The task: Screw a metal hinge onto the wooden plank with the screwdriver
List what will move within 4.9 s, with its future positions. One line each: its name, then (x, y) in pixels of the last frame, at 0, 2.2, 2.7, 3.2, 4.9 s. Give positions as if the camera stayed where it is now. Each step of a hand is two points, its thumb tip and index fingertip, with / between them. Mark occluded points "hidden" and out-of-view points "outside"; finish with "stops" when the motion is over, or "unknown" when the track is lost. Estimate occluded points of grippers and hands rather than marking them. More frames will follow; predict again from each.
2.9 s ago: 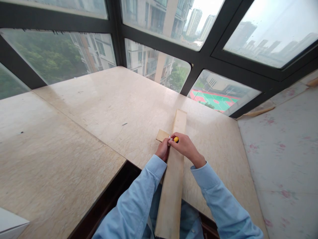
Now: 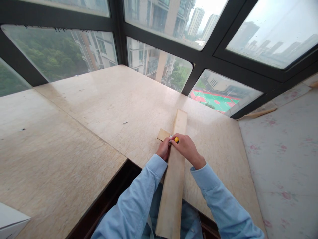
yellow and black screwdriver: (176, 140) (147, 123) (160, 131) (181, 141) (197, 171)
right hand: (172, 140)/(171, 141) (149, 125)/(148, 124) (135, 125)/(135, 124) (175, 140)/(177, 135) (185, 152)/(187, 154)

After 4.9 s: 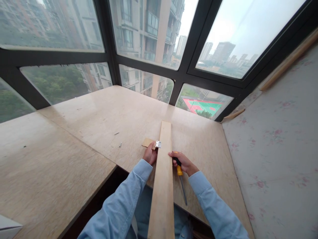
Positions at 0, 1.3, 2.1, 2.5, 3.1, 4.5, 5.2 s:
long wooden plank: (163, 178) (162, 176) (162, 177) (163, 176) (163, 175) (164, 172) (166, 170)
yellow and black screwdriver: (179, 171) (178, 170) (178, 170) (178, 170) (178, 170) (197, 142) (176, 127)
right hand: (168, 154)/(171, 156) (168, 154)/(172, 156) (168, 154)/(172, 156) (169, 153)/(172, 156) (169, 153)/(172, 157) (207, 143)/(207, 136) (175, 124)/(183, 117)

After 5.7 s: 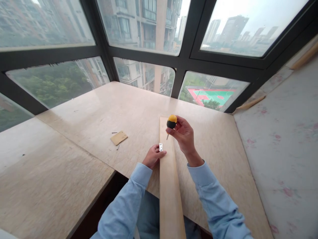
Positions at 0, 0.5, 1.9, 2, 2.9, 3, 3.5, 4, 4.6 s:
yellow and black screwdriver: (171, 125) (170, 130) stops
right hand: (167, 130)/(173, 118) (171, 133)/(175, 120) (170, 136)/(173, 123) (170, 136)/(174, 123) (174, 131)/(177, 116) (171, 132)/(176, 115) (171, 133)/(177, 114) (173, 132)/(175, 116) (170, 131)/(174, 121)

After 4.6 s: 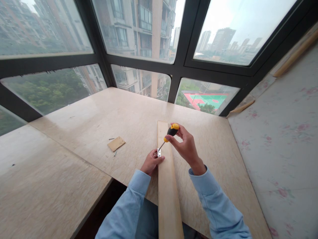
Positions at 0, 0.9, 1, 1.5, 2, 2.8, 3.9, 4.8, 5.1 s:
right hand: (167, 135)/(171, 125) (172, 136)/(173, 123) (171, 135)/(174, 124) (172, 134)/(176, 124) (173, 132)/(180, 121) (177, 134)/(181, 123) (176, 135)/(179, 124) (173, 134)/(178, 124) (171, 134)/(177, 123)

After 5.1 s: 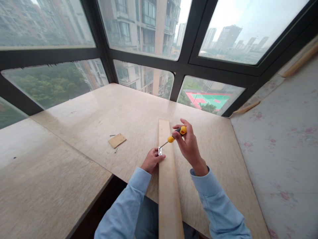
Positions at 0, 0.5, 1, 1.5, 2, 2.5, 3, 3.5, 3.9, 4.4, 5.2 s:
right hand: (173, 133)/(180, 122) (178, 130)/(179, 122) (176, 132)/(179, 122) (176, 132)/(179, 121) (176, 133)/(179, 122) (175, 132)/(180, 122) (176, 131)/(180, 122) (177, 132)/(182, 121) (176, 133)/(183, 122) (174, 132)/(182, 122) (180, 136)/(185, 123)

